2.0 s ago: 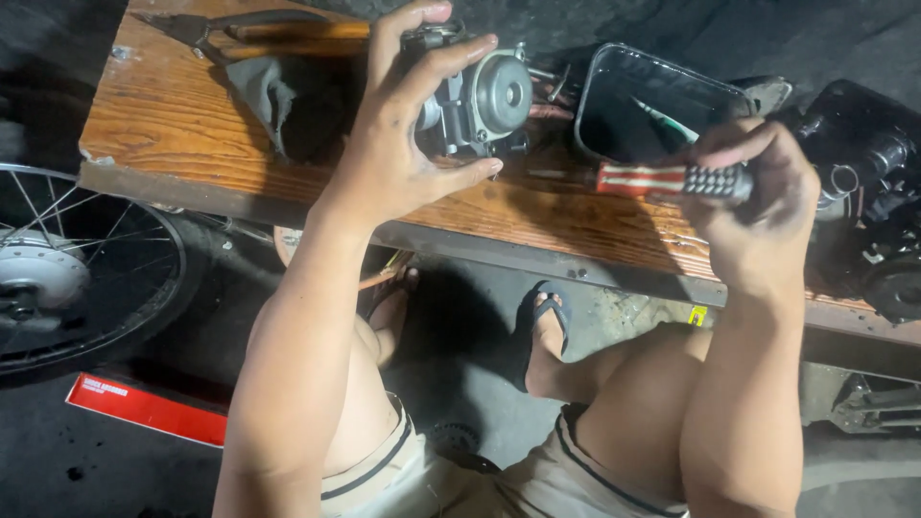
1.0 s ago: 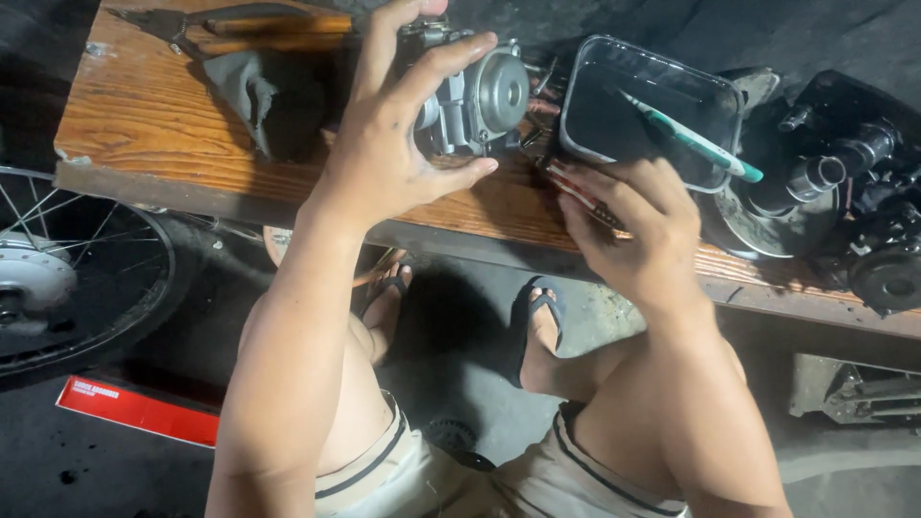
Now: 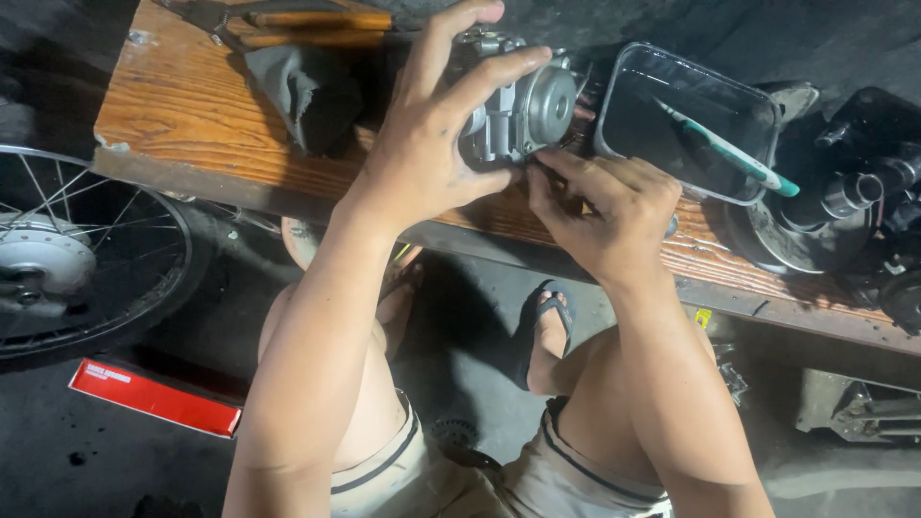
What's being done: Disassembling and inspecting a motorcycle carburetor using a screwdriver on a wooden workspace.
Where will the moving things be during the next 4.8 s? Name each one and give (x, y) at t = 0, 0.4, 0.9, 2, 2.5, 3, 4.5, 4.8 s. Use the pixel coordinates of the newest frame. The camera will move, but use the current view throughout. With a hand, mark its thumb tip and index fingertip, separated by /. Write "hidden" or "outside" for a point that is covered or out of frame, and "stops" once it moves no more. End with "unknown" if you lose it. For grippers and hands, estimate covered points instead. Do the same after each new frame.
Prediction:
metal carburetor: (514, 104) (512, 103) (514, 105) (514, 104) (515, 106) (515, 106) (495, 92) (495, 93)
left hand: (511, 167)/(543, 63) (511, 169)/(544, 64) (508, 168)/(544, 65) (510, 170)/(543, 65) (508, 167)/(547, 68) (509, 174)/(546, 66) (519, 159)/(518, 49) (518, 160)/(519, 50)
right hand: (542, 168)/(545, 150) (543, 177)/(544, 159) (544, 164)/(543, 154) (548, 160)/(547, 151) (539, 170)/(542, 157) (549, 164)/(546, 154) (544, 210)/(538, 187) (538, 193)/(533, 179)

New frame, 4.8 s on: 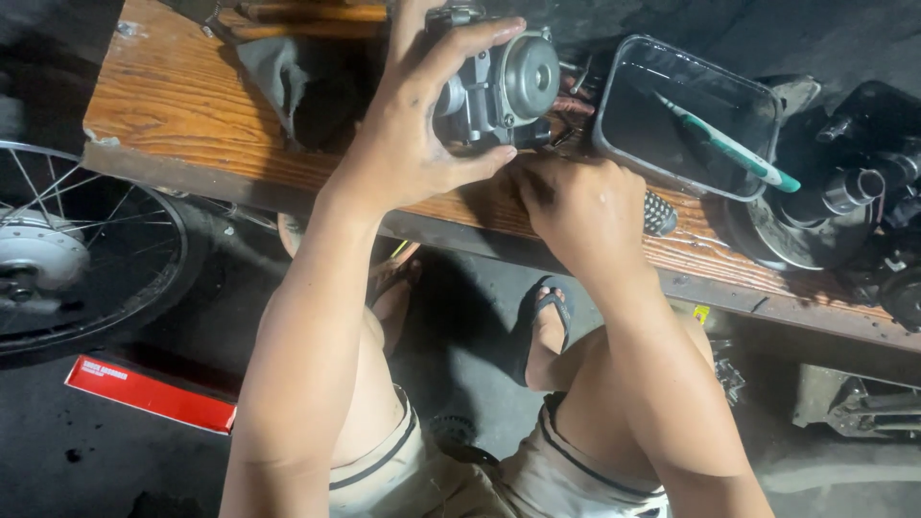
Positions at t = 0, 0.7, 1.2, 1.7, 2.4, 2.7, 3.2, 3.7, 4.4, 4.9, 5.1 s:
metal carburetor: (491, 82) (496, 88) (494, 89) (497, 87) (494, 93) (504, 93) stops
screwdriver with stars-and-stripes handle: (655, 213) (655, 213) (655, 213) (643, 207) (629, 201) (677, 202) (647, 195) (653, 180) (666, 178) (663, 191) (672, 183)
left hand: (514, 151)/(515, 37) (504, 163)/(520, 46) (501, 159)/(519, 50) (509, 164)/(520, 47) (510, 163)/(531, 54) (510, 164)/(543, 61) (509, 166)/(542, 64) (511, 163)/(542, 57) (515, 178)/(551, 62) (517, 172)/(549, 56) (516, 172)/(546, 51)
right hand: (535, 185)/(530, 171) (533, 160)/(539, 150) (534, 170)/(532, 148) (547, 168)/(539, 141) (632, 232)/(641, 186) (680, 233)/(691, 186) (652, 226)/(651, 182) (688, 205)/(695, 161) (714, 216)/(711, 157) (740, 180)/(707, 189) (709, 237)/(747, 148)

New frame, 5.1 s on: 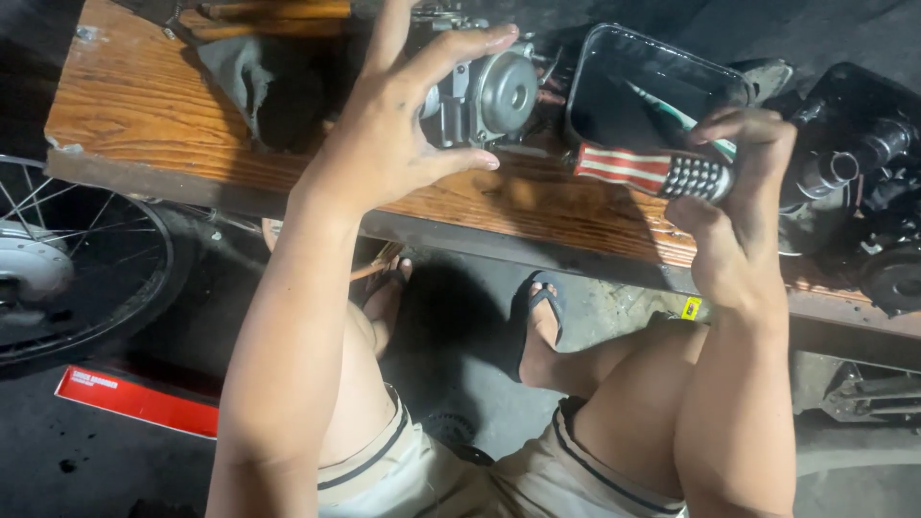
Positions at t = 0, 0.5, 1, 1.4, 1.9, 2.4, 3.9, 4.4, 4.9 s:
right hand: (680, 223)/(711, 132) (719, 154)/(675, 166) (711, 164)/(684, 167) (713, 165)/(733, 115) (723, 154)/(728, 126) (699, 183)/(745, 116) (715, 149)/(683, 152) (670, 168)/(673, 151) (683, 199)/(692, 146)

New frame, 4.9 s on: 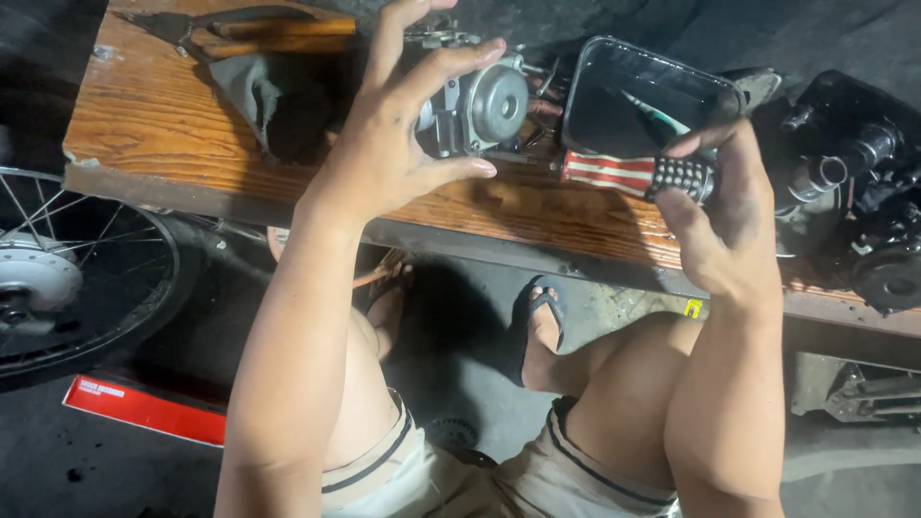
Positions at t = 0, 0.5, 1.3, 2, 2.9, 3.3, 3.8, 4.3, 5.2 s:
metal carburetor: (466, 96) (465, 97) (455, 90) (448, 90) (447, 94) (462, 77) (478, 55) (469, 56) (468, 61)
screwdriver with stars-and-stripes handle: (622, 174) (621, 178) (634, 165) (570, 186) (599, 207) stops
grey cloth rag: (271, 104) (271, 104) (271, 104) (271, 104) (271, 104) (310, 112) (446, 136) (438, 131) (439, 148)
left hand: (495, 171)/(496, 61) (492, 168)/(495, 61) (488, 163)/(478, 49) (482, 162)/(467, 45) (446, 126)/(387, 3) (310, 100)/(293, 87) (486, 143)/(465, 105) (469, 118)/(451, 94) (468, 153)/(454, 151)
right hand: (675, 204)/(683, 152) (684, 165)/(664, 163) (682, 172)/(664, 146) (597, 216)/(602, 192) (481, 157)/(465, 101) (504, 131)/(482, 67) (516, 117)/(509, 34) (503, 115)/(501, 35) (516, 114)/(502, 29)

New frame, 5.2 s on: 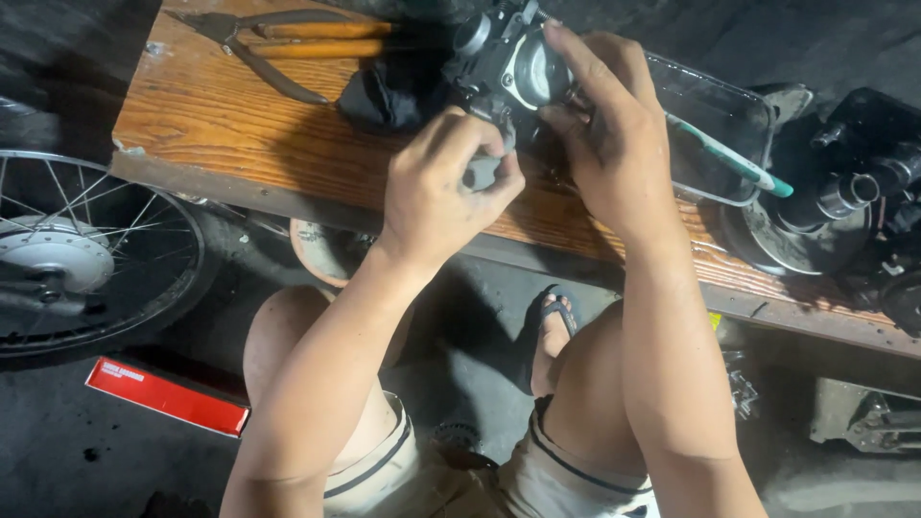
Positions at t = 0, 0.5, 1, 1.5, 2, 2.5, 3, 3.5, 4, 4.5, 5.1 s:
metal carburetor: (511, 65) (518, 71) (504, 75) (451, 93) (469, 105) (469, 107) (487, 119) (490, 118) (482, 115) (481, 114) (483, 106)
grey cloth rag: (485, 151) (409, 122) (300, 54) stops
silver metal bracket: hidden hidden hidden hidden (533, 122) (519, 126) (521, 161) (526, 152) (531, 155) (527, 151) (525, 151)
left hand: (503, 157)/(492, 154) (436, 98)/(434, 103) (469, 91)/(409, 8) (479, 152)/(416, 17) (505, 179)/(447, 67) (476, 181)/(437, 25) (483, 194)/(496, 63) (529, 162)/(503, 70) (522, 151)/(421, 63) (516, 147)/(446, 66) (515, 139)/(451, 57)
right hand: (553, 119)/(550, 34) (563, 119)/(557, 34) (516, 159)/(589, 37) (496, 187)/(517, 91) (513, 191)/(589, 57) (498, 185)/(554, 96) (519, 158)/(545, 115) (513, 165)/(529, 136) (513, 167)/(523, 139) (514, 179)/(526, 134) (611, 168)/(610, 143)

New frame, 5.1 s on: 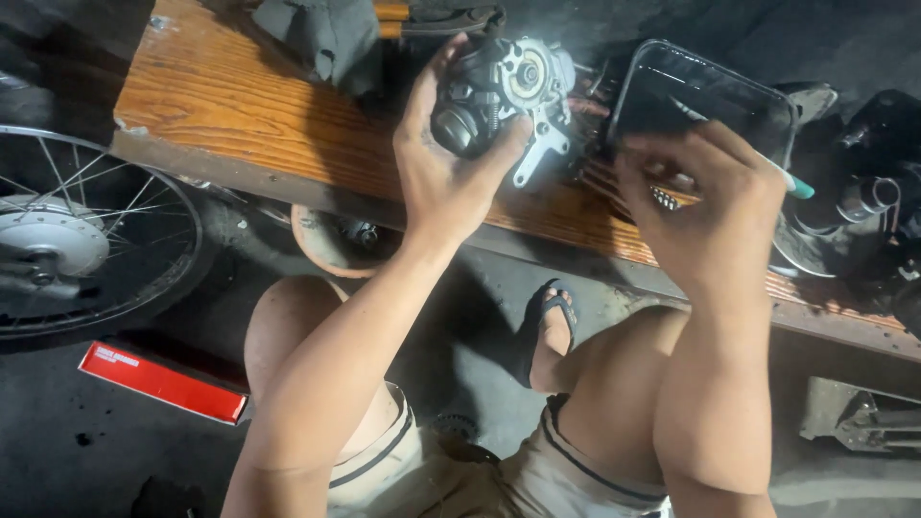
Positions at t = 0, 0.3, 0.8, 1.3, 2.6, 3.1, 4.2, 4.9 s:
metal carburetor: (499, 95) (497, 87) (516, 101) (523, 106) (525, 107) (532, 104) (508, 97) (512, 102)
small dark screw: hidden hidden (542, 202) (555, 150) (558, 146) hidden hidden hidden
left hand: (531, 131)/(468, 41) (526, 123)/(469, 38) (536, 138)/(481, 37) (558, 150)/(488, 46) (550, 155)/(495, 48) (568, 150)/(499, 41) (502, 143)/(509, 37) (492, 143)/(505, 46)
right hand: (629, 164)/(630, 137) (600, 225)/(599, 206) (563, 215)/(555, 196) (566, 161)/(565, 153) (568, 165)/(569, 141) (585, 138)/(591, 127) (547, 145)/(548, 135) (542, 145)/(541, 137)

